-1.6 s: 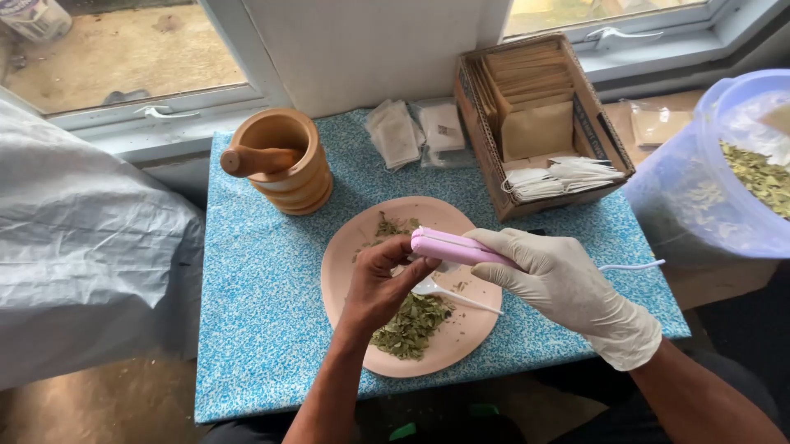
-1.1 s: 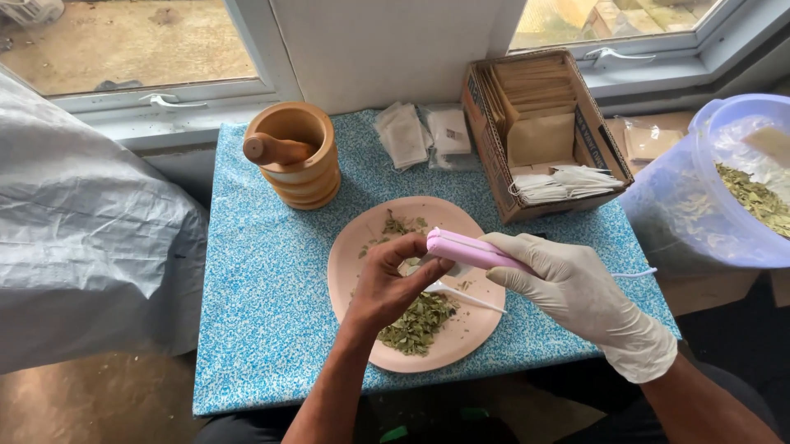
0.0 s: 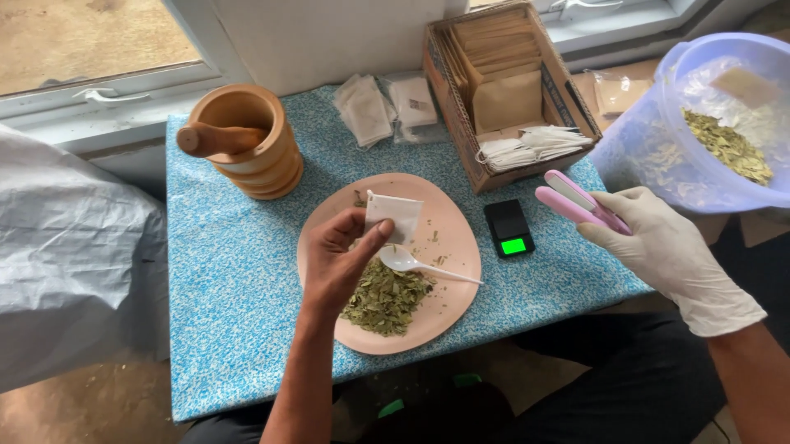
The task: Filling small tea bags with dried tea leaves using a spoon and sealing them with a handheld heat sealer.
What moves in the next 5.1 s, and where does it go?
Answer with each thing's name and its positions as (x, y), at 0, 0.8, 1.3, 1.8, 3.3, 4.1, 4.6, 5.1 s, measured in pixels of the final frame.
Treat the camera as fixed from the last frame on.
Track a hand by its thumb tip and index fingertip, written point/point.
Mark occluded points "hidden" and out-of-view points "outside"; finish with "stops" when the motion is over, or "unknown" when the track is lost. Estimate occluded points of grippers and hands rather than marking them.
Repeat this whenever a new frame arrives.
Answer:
pink handheld heat sealer: (590, 210) (571, 210) (580, 220) stops
small white tea bag: (393, 217) (378, 210) (416, 239) (401, 236) (534, 112) (538, 139) hidden hidden
left hand: (390, 229)/(393, 224) (374, 220)/(378, 215) (409, 252)/(409, 253) (406, 249)/(398, 254) (310, 210)/(314, 202) stops
right hand: (582, 225)/(587, 195) (567, 231)/(579, 196) (505, 236)/(487, 151) (400, 242)/(375, 171) (533, 97)/(533, 100) (518, 116)/(550, 132) (506, 124)/(544, 150) (510, 130)/(549, 156)

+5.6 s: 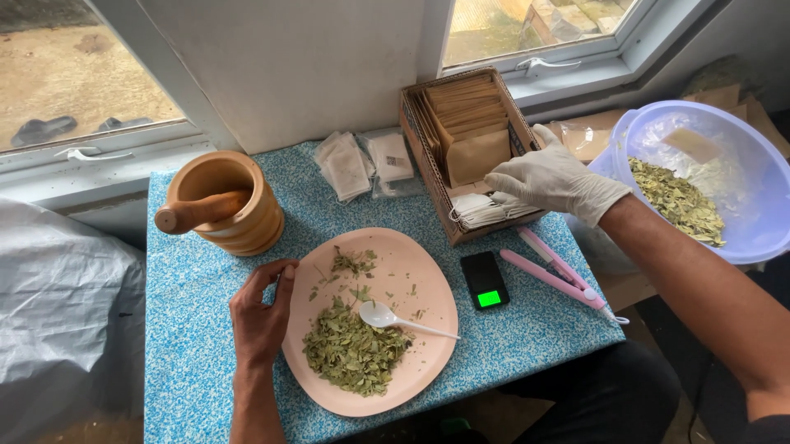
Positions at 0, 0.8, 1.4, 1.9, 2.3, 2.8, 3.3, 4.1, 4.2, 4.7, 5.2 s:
left hand: (291, 272)/(294, 263) (266, 267)/(286, 265) (266, 268)/(280, 265) (275, 267)/(280, 263) (278, 269)/(280, 264) (276, 267)/(282, 263) (251, 266)/(281, 262) (258, 262)/(279, 259) (260, 263)/(279, 260) (261, 264)/(278, 262) (272, 271)/(271, 259)
right hand: (488, 175)/(499, 193) (474, 214)/(435, 198) (393, 269)/(376, 267) (392, 270)/(374, 268) (392, 271)/(375, 269) (389, 272)/(374, 270) (389, 270)/(372, 267) (358, 191)/(357, 181) (352, 187)/(351, 178) (358, 178)/(358, 170) (335, 171)/(335, 156)

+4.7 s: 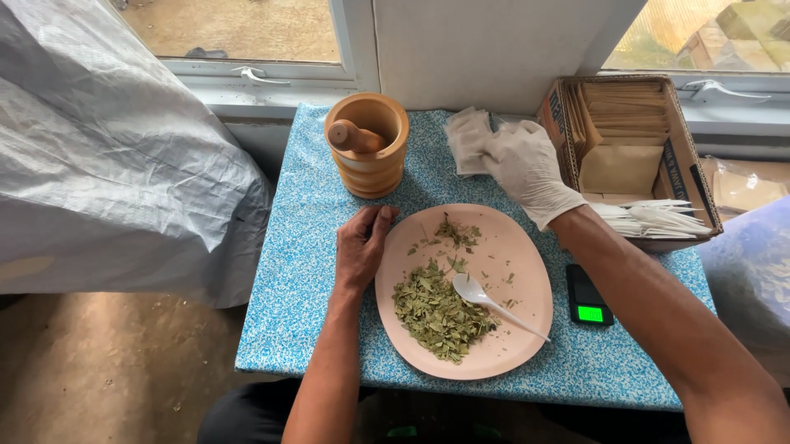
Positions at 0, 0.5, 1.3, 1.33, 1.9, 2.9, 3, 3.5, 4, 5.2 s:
small white tea bag: (474, 147) (485, 138) (444, 261) (442, 261) (437, 250) (431, 247) (428, 243) (428, 256) (441, 271) (441, 277)
left hand: (385, 206)/(397, 210) (396, 214)/(397, 204) (440, 259)/(441, 250) (440, 257)/(441, 250) (429, 240)/(437, 237) (423, 237)/(430, 234) (416, 232)/(426, 230) (419, 239)/(437, 243) (430, 275)/(456, 236) (448, 292)/(462, 248)
right hand: (482, 159)/(484, 151) (484, 138)/(487, 124) (446, 242)/(449, 248) (448, 241)/(449, 248) (476, 238)/(467, 201) (483, 229)/(475, 209) (479, 242)/(477, 215) (447, 265)/(441, 242) (458, 257)/(457, 259) (448, 272)/(450, 274)

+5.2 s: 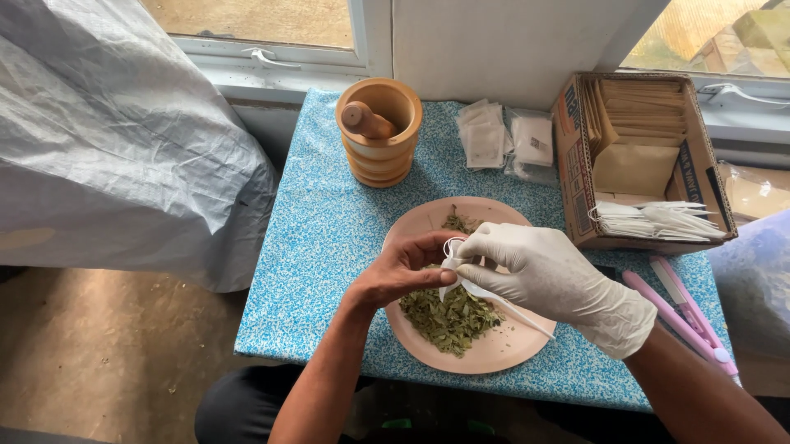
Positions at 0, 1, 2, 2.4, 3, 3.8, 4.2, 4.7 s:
small white tea bag: (452, 268) (408, 223) stops
white plastic spoon: (501, 303) (501, 303) (503, 275) (485, 268) (486, 260) (511, 265) (544, 313) (510, 312)
left hand: (459, 284)/(475, 240) (416, 248)/(414, 218) (414, 238)/(407, 220) stops
right hand: (461, 263)/(462, 265) (521, 292)/(523, 287) (531, 291)/(524, 278) (509, 281)/(500, 268) (512, 260)/(513, 261) (536, 274)/(524, 259) (571, 311)/(557, 304) (538, 311)/(518, 310)

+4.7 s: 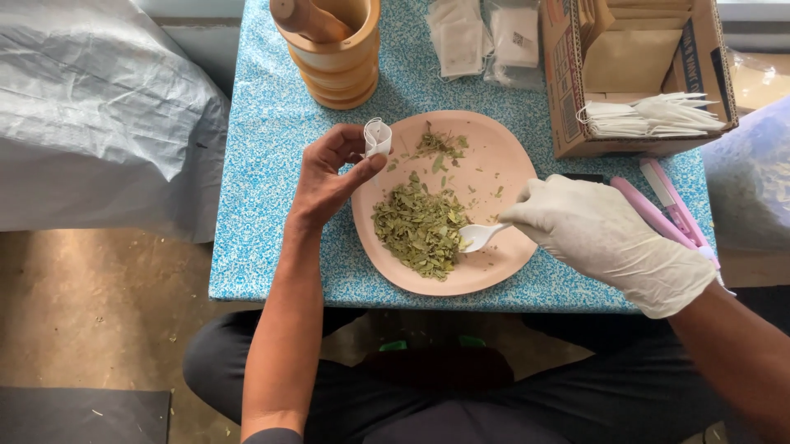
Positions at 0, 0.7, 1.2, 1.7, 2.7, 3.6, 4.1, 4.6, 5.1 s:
small white tea bag: (377, 138) (376, 138) (377, 138) (377, 138) (380, 139) (386, 148) stops
white plastic spoon: (492, 231) (508, 179) (505, 211) (515, 193) (504, 221) (489, 204) (495, 209) (496, 210) (499, 198)
left hand: (385, 159)/(380, 140) (385, 159)/(378, 142) (385, 160)/(380, 141) (385, 159)/(380, 140) (391, 162)/(383, 139) (396, 173)/(388, 141) stops
right hand: (522, 226)/(501, 227) (568, 180)/(533, 170) (539, 209)/(527, 210) (545, 188)/(528, 181) (531, 210)/(529, 215) (513, 199)/(494, 194) (512, 217)/(500, 194) (534, 216)/(516, 189) (526, 200)/(513, 180)

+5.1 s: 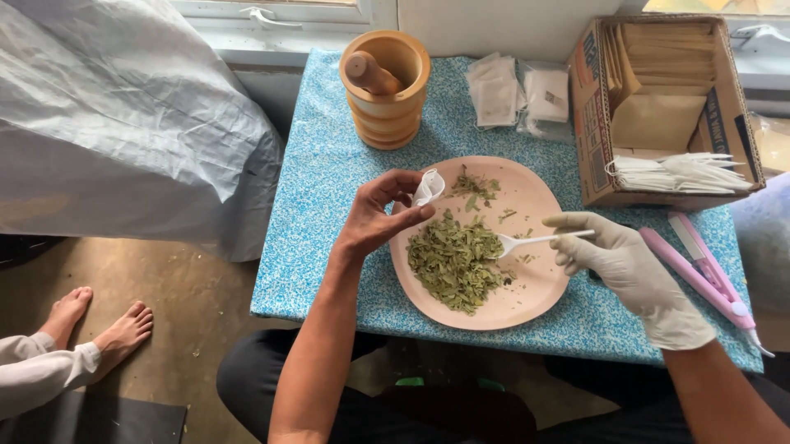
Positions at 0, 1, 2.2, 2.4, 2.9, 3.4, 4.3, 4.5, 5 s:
small white tea bag: (428, 189) (430, 195) (436, 200) (437, 200) (437, 199) (447, 209) stops
white plastic spoon: (531, 241) (548, 230) (552, 226) (553, 225) (562, 217) (544, 191) (504, 193) (492, 196) (485, 193)
left hand: (432, 212)/(429, 186) (433, 219)/(432, 190) (439, 221)/(438, 191) (439, 222)/(439, 191) (441, 221)/(440, 189) (453, 233)/(453, 195) (458, 236)/(458, 183) (456, 238)/(457, 186) (453, 233)/(454, 197)
right hand: (557, 245)/(544, 225) (582, 213)/(551, 224) (589, 209)/(555, 218) (590, 208)/(555, 218) (602, 200)/(568, 206) (592, 167)/(553, 178) (512, 177)/(493, 185) (501, 181)/(484, 188) (497, 192)/(487, 178)

